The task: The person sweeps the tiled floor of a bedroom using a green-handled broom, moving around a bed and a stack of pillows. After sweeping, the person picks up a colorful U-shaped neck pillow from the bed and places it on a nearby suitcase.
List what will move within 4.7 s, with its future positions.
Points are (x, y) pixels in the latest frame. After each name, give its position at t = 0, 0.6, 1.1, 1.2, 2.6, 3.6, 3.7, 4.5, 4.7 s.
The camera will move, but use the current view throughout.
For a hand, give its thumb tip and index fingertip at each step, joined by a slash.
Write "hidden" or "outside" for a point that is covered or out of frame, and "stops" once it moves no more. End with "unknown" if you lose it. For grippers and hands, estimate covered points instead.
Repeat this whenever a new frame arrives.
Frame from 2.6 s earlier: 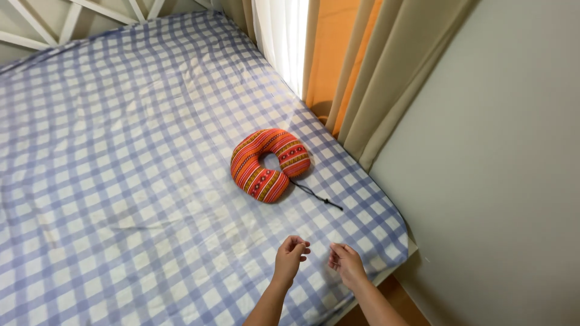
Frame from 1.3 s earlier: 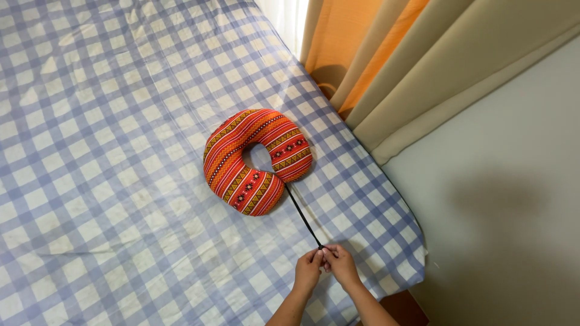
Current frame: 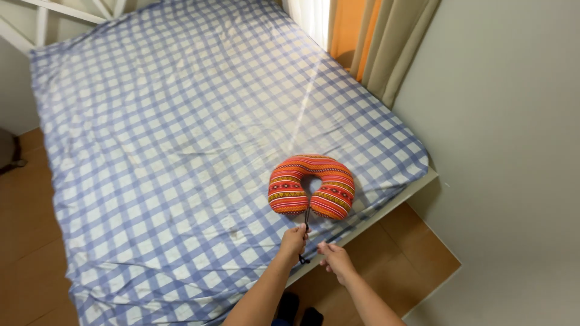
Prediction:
colorful U-shaped neck pillow: (312, 171) (292, 218) (243, 252) (233, 254) (201, 238) (142, 257) (141, 260) (167, 248) (154, 235)
left hand: (304, 225)/(310, 233) (267, 261)/(270, 272) (218, 256)/(222, 257) (212, 257)/(215, 254) (166, 297)/(160, 291) (116, 291)/(120, 287) (111, 292)/(116, 286) (127, 266)/(128, 261) (116, 252)/(119, 246)
right hand: (321, 246)/(317, 250) (279, 258)/(274, 266) (223, 293)/(223, 296) (215, 295)/(215, 298) (236, 275)/(252, 268) (167, 300)/(180, 299) (169, 303)/(180, 301) (189, 304)/(199, 300) (168, 295)/(177, 291)

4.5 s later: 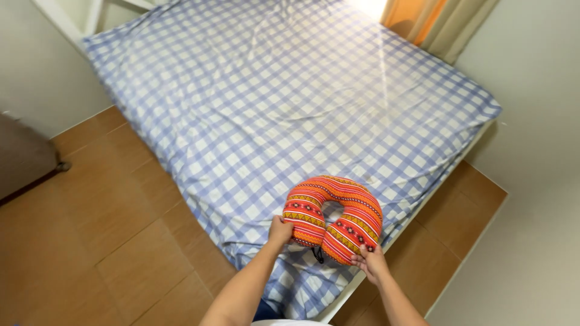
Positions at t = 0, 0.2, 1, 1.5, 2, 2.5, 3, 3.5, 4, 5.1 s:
colorful U-shaped neck pillow: (335, 196) (321, 187) (299, 188) (268, 175) (254, 152) (266, 157) (261, 147) (261, 147) (261, 147) (222, 112)
left hand: (291, 222)/(286, 219) (274, 212)/(271, 208) (251, 202)/(250, 198) (222, 190)/(223, 184) (208, 156)/(210, 151) (220, 166)/(223, 163) (238, 168)/(235, 153) (266, 151)/(262, 140) (267, 184)/(273, 185) (186, 102)/(187, 89)
right hand: (361, 243)/(364, 240) (341, 238)/(344, 235) (322, 246)/(320, 247) (279, 221)/(282, 229) (258, 208)/(263, 211) (270, 215)/(273, 215) (264, 172)/(275, 165) (261, 179)/(288, 175) (287, 192)/(280, 195) (217, 149)/(225, 150)

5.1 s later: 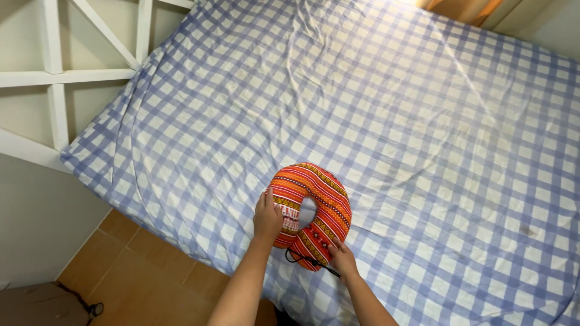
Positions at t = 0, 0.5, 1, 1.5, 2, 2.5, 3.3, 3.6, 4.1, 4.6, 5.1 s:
colorful U-shaped neck pillow: (312, 191) (303, 192) (308, 193) (282, 181) (229, 226) (118, 281) outside outside outside outside outside
left hand: (278, 206)/(271, 188) (338, 250)/(344, 239) (310, 188)/(301, 174) (313, 215)/(291, 197) (215, 253)/(201, 228) outside outside outside outside outside outside
right hand: (329, 245)/(332, 237) (347, 240)/(348, 233) (326, 230)/(332, 231) (308, 219)/(312, 209) (270, 222)/(273, 208) (215, 271)/(223, 264) outside outside outside outside outside

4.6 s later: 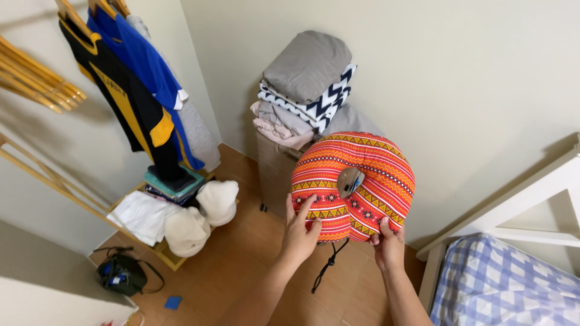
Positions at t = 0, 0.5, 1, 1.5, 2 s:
colorful U-shaped neck pillow: (354, 162) (349, 98) (371, 84) (362, 25) (366, 20)
left hand: (320, 221)/(312, 194) (316, 151)/(302, 127) (332, 134)/(317, 114) (332, 44)/(323, 28) (332, 43)/(328, 32)
right hand: (386, 216)/(385, 215) (374, 160)/(372, 159) (399, 143)/(401, 144) (387, 72)/(387, 85) (378, 70)/(384, 82)

